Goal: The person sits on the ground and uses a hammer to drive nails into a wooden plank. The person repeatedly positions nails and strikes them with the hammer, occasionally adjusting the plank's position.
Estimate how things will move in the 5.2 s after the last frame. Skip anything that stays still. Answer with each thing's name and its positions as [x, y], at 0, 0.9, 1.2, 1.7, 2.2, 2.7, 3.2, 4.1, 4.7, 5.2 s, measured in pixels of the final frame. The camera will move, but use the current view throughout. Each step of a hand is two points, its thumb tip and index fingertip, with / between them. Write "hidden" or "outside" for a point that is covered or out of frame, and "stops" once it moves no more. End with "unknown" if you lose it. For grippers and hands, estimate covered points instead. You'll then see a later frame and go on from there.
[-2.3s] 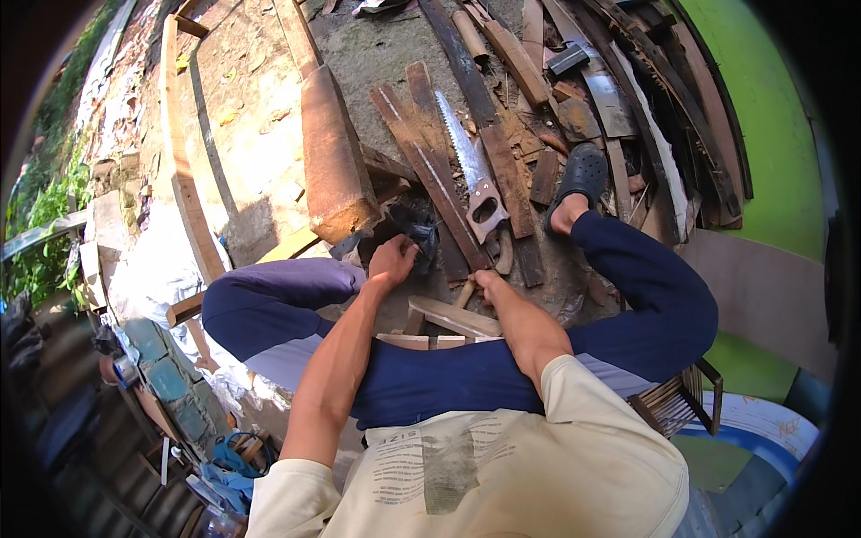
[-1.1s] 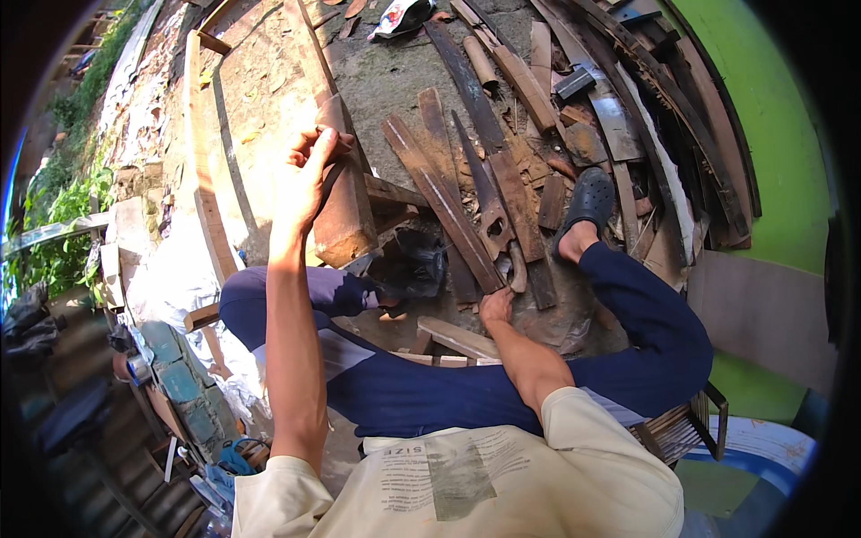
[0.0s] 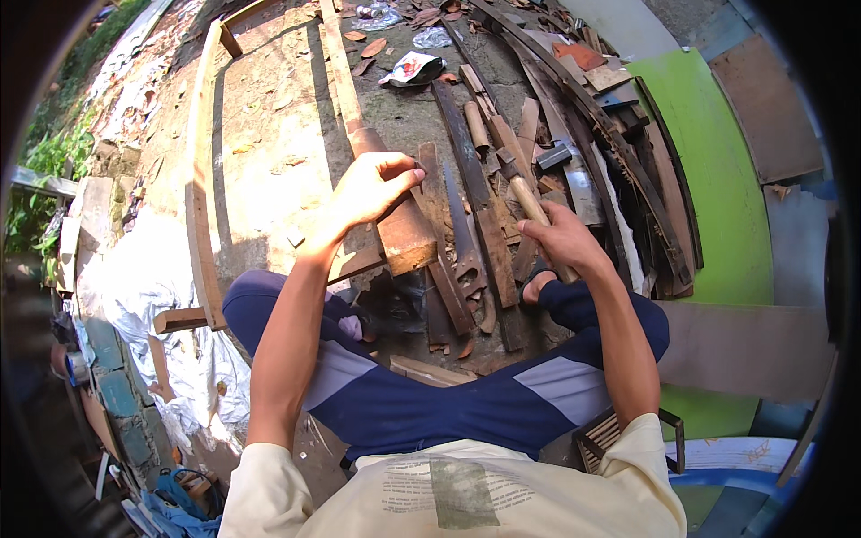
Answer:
claw hammer with wooden handle: [527, 202] [466, 186] [457, 186] [456, 189] [406, 199] [406, 190] [402, 185] [415, 188] [423, 181] [421, 175]
left hand: [422, 173]/[415, 175] [386, 198]/[387, 188] [385, 199]/[385, 185] [376, 198]/[374, 189] [368, 201]/[365, 193] [378, 196]/[374, 190] [377, 194]/[372, 188] [373, 198]/[371, 189] [386, 191]/[381, 186] [390, 195]/[386, 190]
right hand: [519, 227]/[525, 222] [458, 201]/[468, 215] [451, 200]/[453, 220] [446, 202]/[455, 214] [384, 213]/[393, 212] [381, 211]/[386, 202] [377, 214]/[387, 205] [388, 211]/[395, 207] [396, 208]/[400, 205] [400, 200]/[401, 198]

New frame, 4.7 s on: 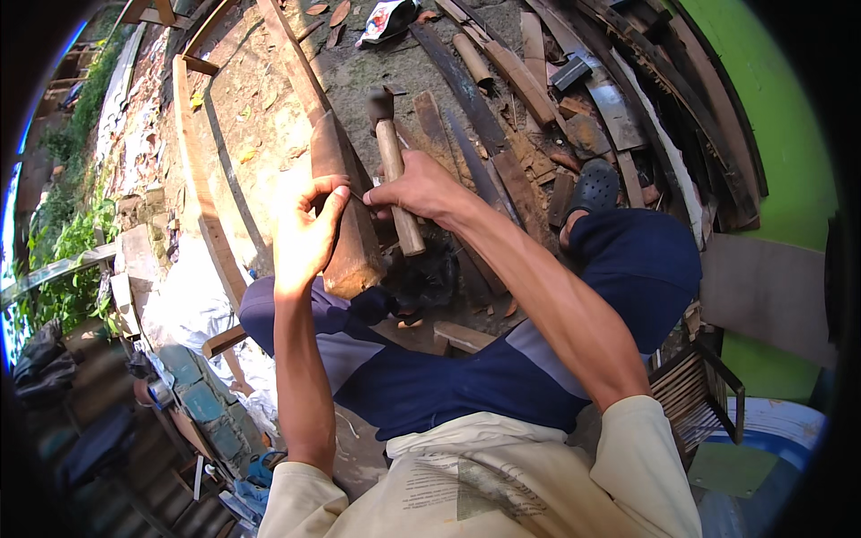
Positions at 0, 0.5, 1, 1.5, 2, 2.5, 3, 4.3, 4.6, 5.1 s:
left hand: [346, 189]/[344, 181] [350, 194]/[348, 186] [348, 192]/[345, 187] [352, 188]/[345, 182] [344, 194]/[341, 184] [337, 204]/[343, 195] [342, 204]/[344, 195] [344, 200]/[342, 204] [342, 201]/[342, 201] [347, 203]/[348, 193]

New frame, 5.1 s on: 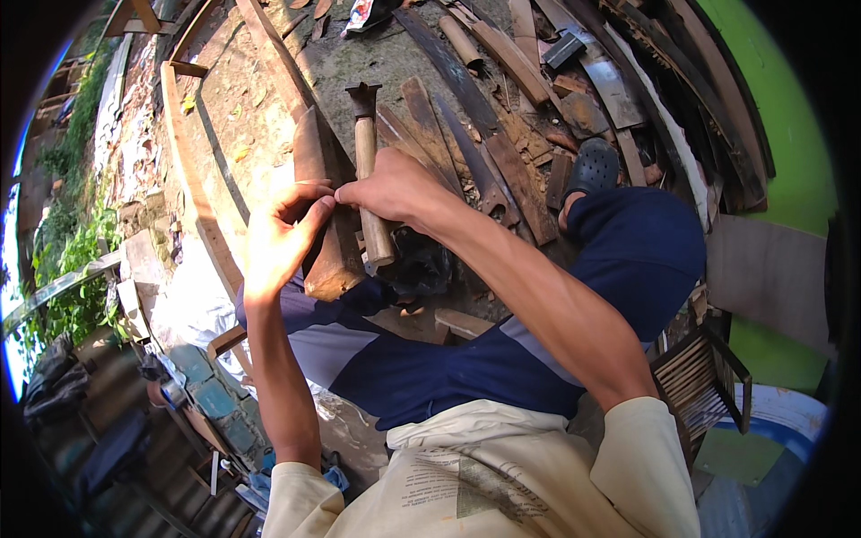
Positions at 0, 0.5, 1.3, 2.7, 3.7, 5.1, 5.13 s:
claw hammer with wooden handle: [366, 159] [361, 158] [369, 153] [404, 113] [380, 166] [388, 179] [388, 180]
left hand: [329, 202]/[331, 191] [322, 199]/[325, 191] [319, 199]/[309, 183] [315, 219]/[313, 214] [281, 186]/[283, 175] [300, 221]/[308, 212] [299, 219]/[309, 210]
right hand: [344, 199]/[369, 194] [342, 198]/[362, 198] [338, 192]/[357, 187] [373, 143]/[375, 155] [365, 210]/[377, 210] [361, 223]/[381, 206] [362, 223]/[382, 206]

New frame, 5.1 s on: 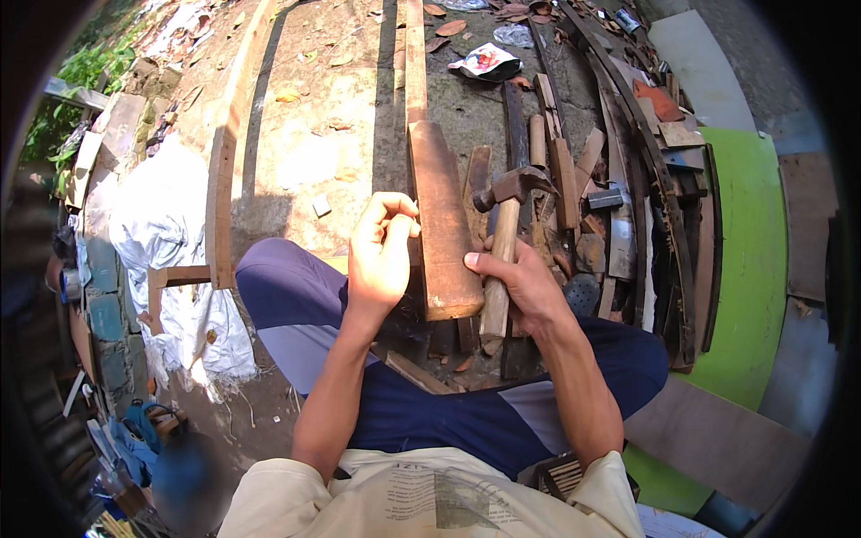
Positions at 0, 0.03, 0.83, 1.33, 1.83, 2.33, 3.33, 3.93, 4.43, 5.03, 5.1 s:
claw hammer with wooden handle: [506, 235] [505, 236] [519, 222] [517, 223] [519, 219] [517, 221] [514, 219] [530, 211] [529, 215] [508, 226] [503, 226]
metal nail: hidden hidden hidden hidden hidden [466, 202] [465, 202] [460, 203] [450, 200] stops
left hand: [401, 214]/[412, 211] [402, 211]/[415, 210] [464, 193]/[471, 179] [459, 199]/[463, 188] [460, 209]/[467, 194] [457, 211]/[464, 195] [454, 212]/[461, 196] [447, 207]/[456, 199] [441, 210]/[445, 201] stops
right hand: [466, 255]/[475, 248] [467, 256]/[475, 249] [499, 239]/[500, 233] [497, 240]/[500, 231] [500, 246]/[506, 235] [497, 246]/[502, 235] [492, 245]/[499, 234] [510, 247]/[513, 234] [505, 262]/[505, 236] [479, 246]/[484, 239] [476, 247]/[478, 241]

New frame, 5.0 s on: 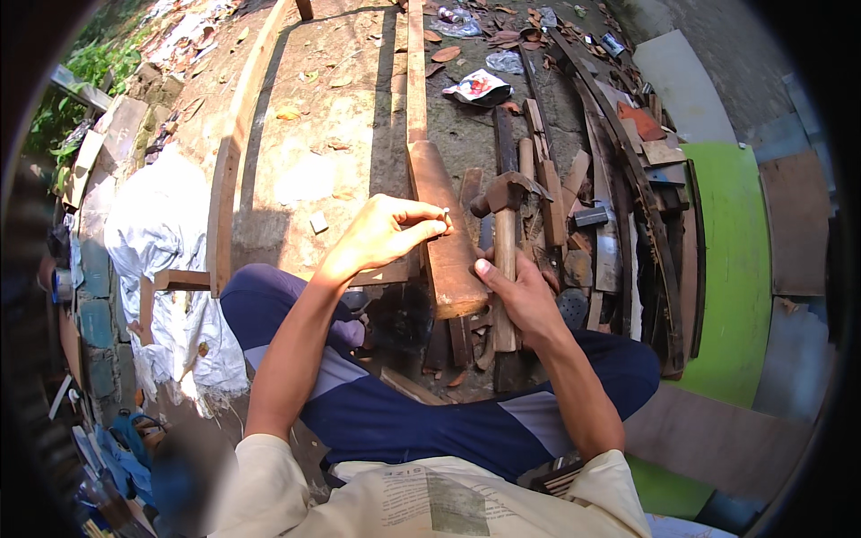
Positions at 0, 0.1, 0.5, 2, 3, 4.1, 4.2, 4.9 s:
claw hammer with wooden handle: [504, 242] [500, 242] [502, 242] [519, 222] [527, 212] [502, 240] [497, 242] [494, 239]
metal nail: [447, 218] [446, 217] [444, 217] [431, 221] stops
left hand: [438, 228]/[444, 222] [439, 229]/[444, 222] [441, 228]/[445, 220] [447, 227]/[449, 218] [448, 232]/[451, 220] [443, 216]/[448, 213] [448, 193]/[445, 193] [457, 162]/[412, 153]
right hand: [479, 260]/[482, 255] [476, 261]/[476, 257] [475, 261]/[474, 258] [505, 266]/[507, 229] [506, 265]/[507, 235] [482, 260]/[490, 256] [474, 264]/[487, 256] [475, 263]/[491, 251]

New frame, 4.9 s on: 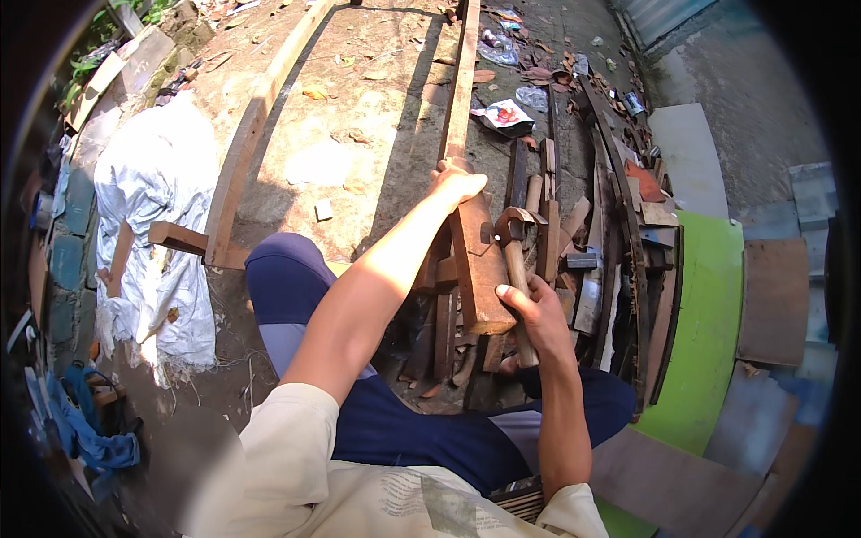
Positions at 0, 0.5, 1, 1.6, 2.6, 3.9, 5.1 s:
claw hammer with wooden handle: [517, 266] [532, 263] [542, 269] [594, 237] [592, 231] [631, 228] [581, 257]
right hand: [499, 286]/[508, 277] [530, 281]/[525, 277] [551, 294]/[546, 283] [593, 269]/[577, 251] [591, 263]/[582, 247] [606, 266]/[602, 242] [580, 284]/[578, 269]

